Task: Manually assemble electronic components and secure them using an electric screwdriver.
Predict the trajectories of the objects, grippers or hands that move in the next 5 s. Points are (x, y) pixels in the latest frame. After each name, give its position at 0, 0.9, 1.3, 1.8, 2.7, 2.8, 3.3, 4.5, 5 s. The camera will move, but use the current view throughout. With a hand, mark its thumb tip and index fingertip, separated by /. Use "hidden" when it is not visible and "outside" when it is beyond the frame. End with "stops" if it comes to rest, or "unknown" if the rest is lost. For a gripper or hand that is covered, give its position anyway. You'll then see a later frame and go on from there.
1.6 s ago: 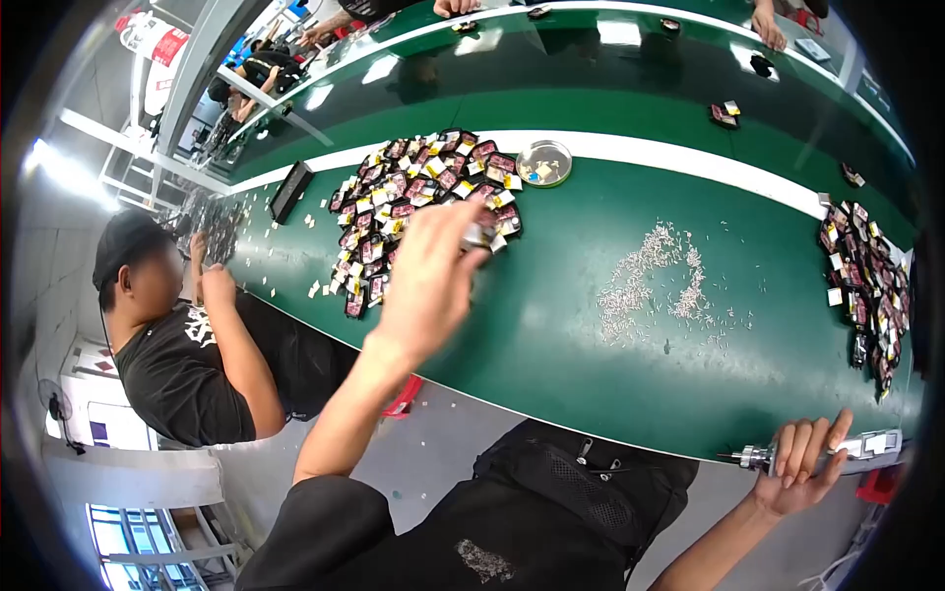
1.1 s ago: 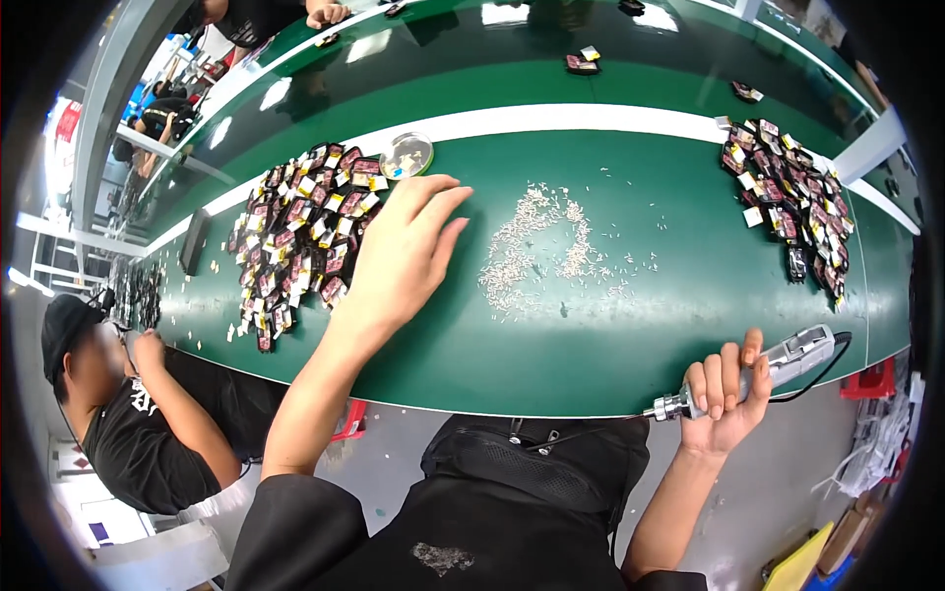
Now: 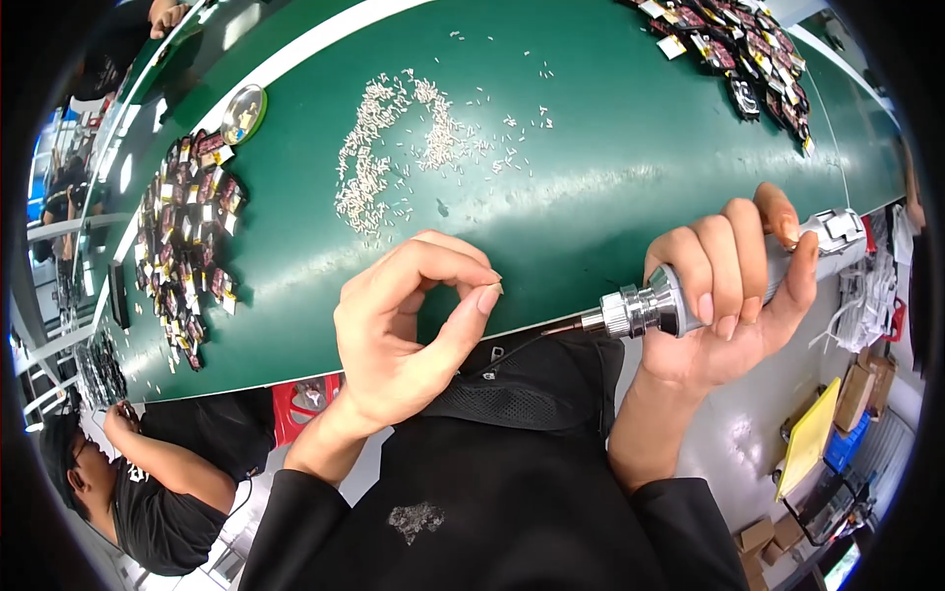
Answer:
silver electric screwdriver: (731, 281) (720, 298) (709, 275) (727, 290) (728, 293) (732, 278) (718, 249) (701, 326) (694, 318)
black module with red circuit board: outside outside outside outside outside outside outside (643, 244) (646, 252)
tiny silver screw: (501, 287) (536, 316) (549, 306) (549, 308) (567, 299) (554, 285) (557, 283) (549, 368) hidden
left hand: (482, 292)/(481, 276) (525, 312)/(525, 321) (539, 300)/(540, 303) (517, 288)/(533, 307) (547, 288)/(564, 305) (534, 264)/(562, 244) (247, 34)/(244, 39) (593, 254)/(625, 225) (585, 286)/(613, 249)
right hand: (813, 232)/(796, 232) (831, 260)/(800, 252) (801, 234)/(770, 225) (820, 250)/(797, 244) (821, 259)/(797, 255) (824, 244)/(798, 237) (748, 214)/(731, 221) (698, 308)/(686, 312) (664, 301)/(656, 301)

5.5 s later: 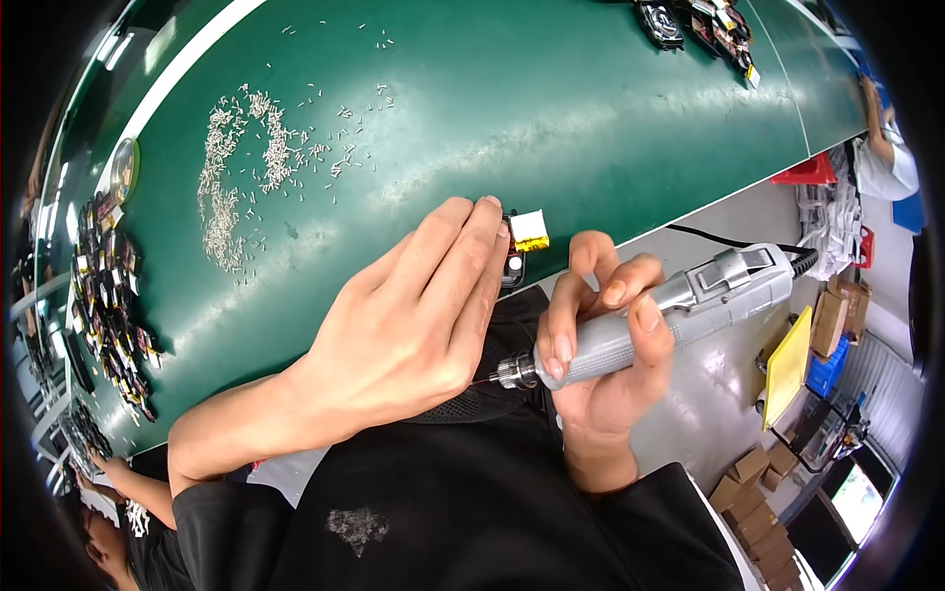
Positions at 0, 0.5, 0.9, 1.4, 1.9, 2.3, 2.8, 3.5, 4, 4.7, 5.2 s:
silver electric screwdriver: (650, 322) (640, 341) (748, 348) (698, 223) (657, 221) (746, 227) (665, 184) (614, 192) (615, 199) (579, 327) (577, 313)
black module with red circuit board: (512, 248) (515, 247) (522, 252) (519, 252) (526, 255) (513, 237) (96, 310) hidden hidden hidden hidden
tiny silver screw: hidden hidden (565, 327) (512, 232) hidden hidden hidden hidden hidden hidden hidden
left hand: (452, 281)/(491, 226) (482, 305)/(498, 236) (475, 292)/(503, 240) (455, 300)/(484, 237) (467, 281)/(482, 240) (463, 278)/(488, 229) (117, 331)/(89, 304) (210, 128)/(206, 107) (174, 133)/(171, 130) (315, 353)/(346, 360) (328, 353)/(363, 365)
right hand: (638, 305)/(615, 294) (543, 345)/(538, 313) (831, 360)/(786, 329) (857, 221)/(777, 193) (821, 187)/(704, 203) (721, 199)/(680, 207) (696, 158)/(658, 173) (644, 142)/(612, 165) (638, 153)/(605, 182) (808, 268)/(730, 289) (821, 268)/(726, 247)

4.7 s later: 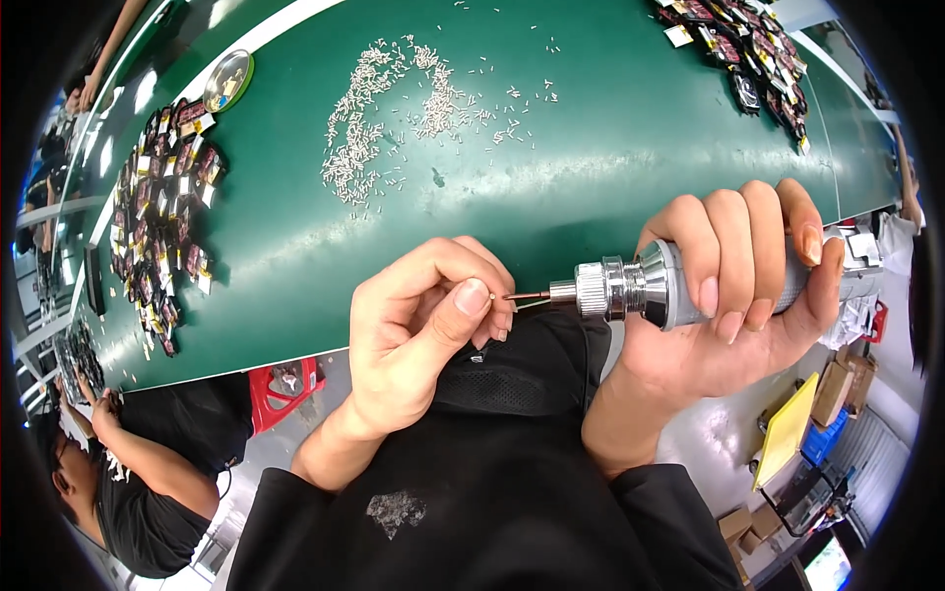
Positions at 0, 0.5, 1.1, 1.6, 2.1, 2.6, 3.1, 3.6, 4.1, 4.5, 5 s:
silver electric screwdriver: (731, 278) (722, 274) (722, 279) (717, 231) (701, 220) (710, 274) (697, 301) (686, 295) (774, 252) (753, 232) (761, 199)
black module with red circuit board: outside outside outside outside outside (587, 214) (594, 225) (600, 248) (600, 259) (596, 257) (589, 246)
tiny silver screw: (493, 297) (515, 302) (539, 293) (534, 264) (520, 277) (534, 333) (537, 360) (583, 302) (625, 244) (611, 234) hidden
left hand: (478, 287)/(496, 304) (497, 287)/(515, 310) (531, 291)/(522, 298) (228, 93)/(232, 127) (256, 5)/outside (518, 245)/(583, 195) (556, 234)/(589, 205) (546, 273)/(587, 229) (537, 272)/(581, 236) (532, 284)/(576, 237) (529, 293)/(573, 239)
right hand: (844, 249)/(815, 251) (849, 252)/(811, 232) (846, 263)/(804, 237) (757, 203)/(733, 187) (714, 195)/(700, 181) (726, 264)/(713, 240) (695, 297)/(683, 281) (662, 286)/(644, 271) (861, 243)/(807, 209) (837, 207)/(784, 184) (775, 202)/(732, 167)

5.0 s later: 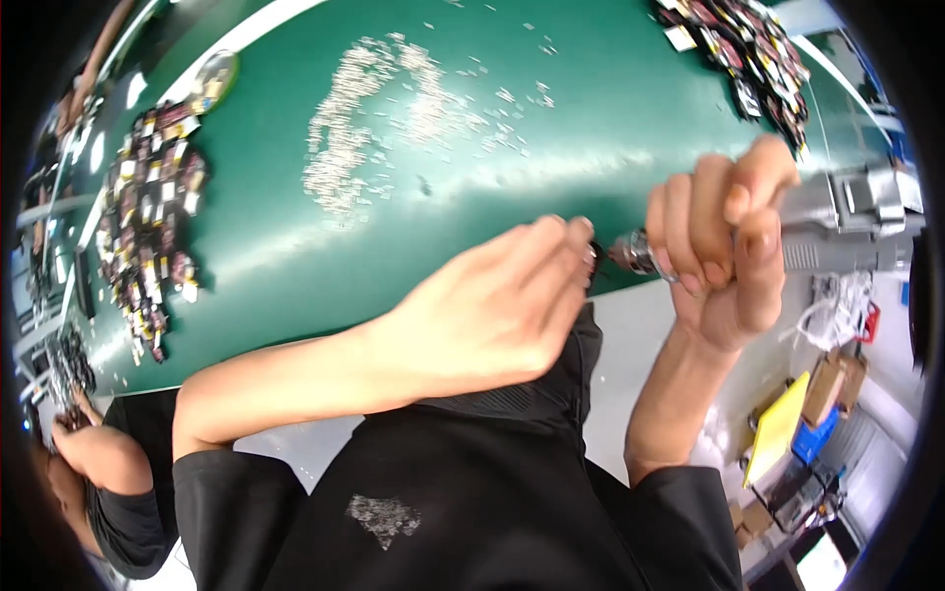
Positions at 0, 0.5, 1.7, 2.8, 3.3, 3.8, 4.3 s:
silver electric screwdriver: (768, 229) (768, 249) (713, 251) (731, 325) (721, 323) (724, 324) (720, 285)
black module with red circuit board: (591, 259) (130, 221) hidden hidden hidden hidden hidden
tiny silver screw: hidden hidden (324, 132) (523, 332) (528, 329) (536, 314) (556, 307)
left hand: (529, 303)/(575, 251) (165, 223)/(147, 182) (313, 139)/(308, 134) (507, 322)/(517, 317) (508, 316)/(526, 329) (519, 308)/(530, 318) (539, 297)/(536, 286)
right hand: (781, 234)/(741, 195) (799, 228)/(783, 211) (735, 215)/(724, 200) (845, 306)/(831, 281) (836, 300)/(821, 280) (837, 317)/(825, 282) (811, 254)/(794, 232)

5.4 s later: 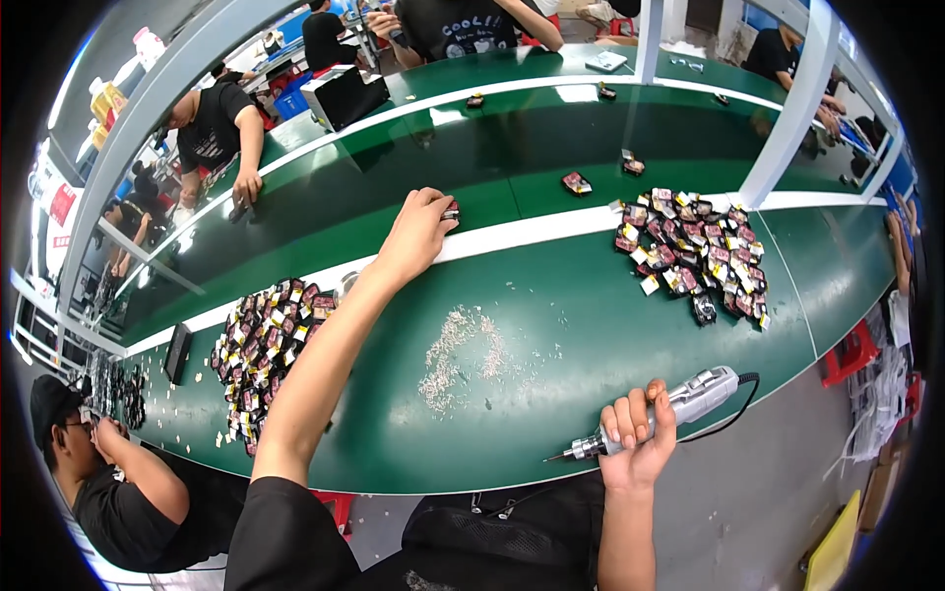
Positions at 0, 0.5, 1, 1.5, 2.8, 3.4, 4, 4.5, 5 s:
silver electric screwdriver: (660, 414) (643, 449) (615, 463) (618, 460) (633, 410) (694, 413) (649, 412) stops
black module with red circuit board: (449, 214) (560, 422) (571, 432) (580, 434) (582, 439) (446, 409) hidden hidden hidden
tiny silver screw: (546, 460) (534, 495) (515, 500) hidden hidden hidden hidden hidden hidden
left hand: (452, 224)/(452, 202) (532, 434)/(568, 408) (543, 440)/(568, 418) (540, 454)/(569, 426) (539, 455)/(568, 430) (432, 431)/(435, 394) (386, 350)/(387, 331) (421, 347)/(423, 339) (410, 339)/(413, 332)
right hand: (668, 389)/(656, 395) (648, 434)/(637, 436) (601, 455)/(593, 451) (599, 455)/(592, 452) (673, 382)/(643, 388) (715, 400)/(702, 392) (667, 390)/(654, 391) stops

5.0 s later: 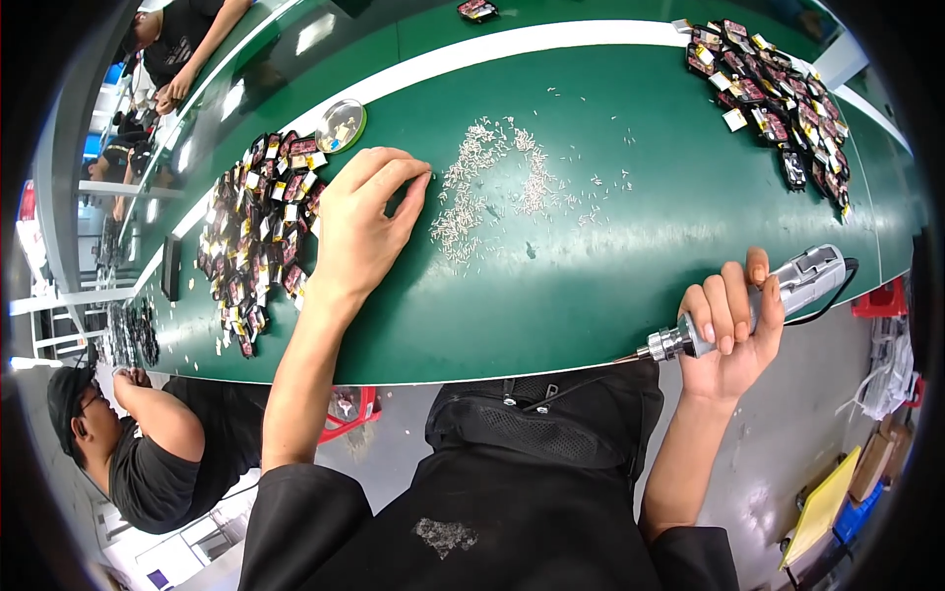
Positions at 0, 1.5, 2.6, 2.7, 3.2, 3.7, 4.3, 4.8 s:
silver electric screwdriver: (750, 307) (743, 366) (750, 295) (756, 305) (746, 366) (716, 371) (729, 365) (790, 313)
black module with red circuit board: (477, 9) hidden (398, 33) (433, 33) (656, 293) (664, 301) (665, 318) (663, 317)
tiny silver screw: (431, 171) (582, 366) (598, 323) (602, 333) (605, 400) (582, 402) (634, 353) (673, 311)
left hand: (420, 177)/(423, 167) (577, 363)/(583, 372) (405, 38)/(396, 24) (434, 43)/(433, 23) (605, 309)/(655, 275) (608, 308)/(651, 281) (604, 335)/(647, 302) (600, 340)/(645, 302)
right hand: (777, 275)/(762, 275) (834, 342)/(814, 329) (761, 261)/(747, 266) (766, 275)/(752, 276) (760, 353)/(735, 354) (694, 354)/(686, 356) (716, 351)/(706, 351) (873, 305)/(827, 279)

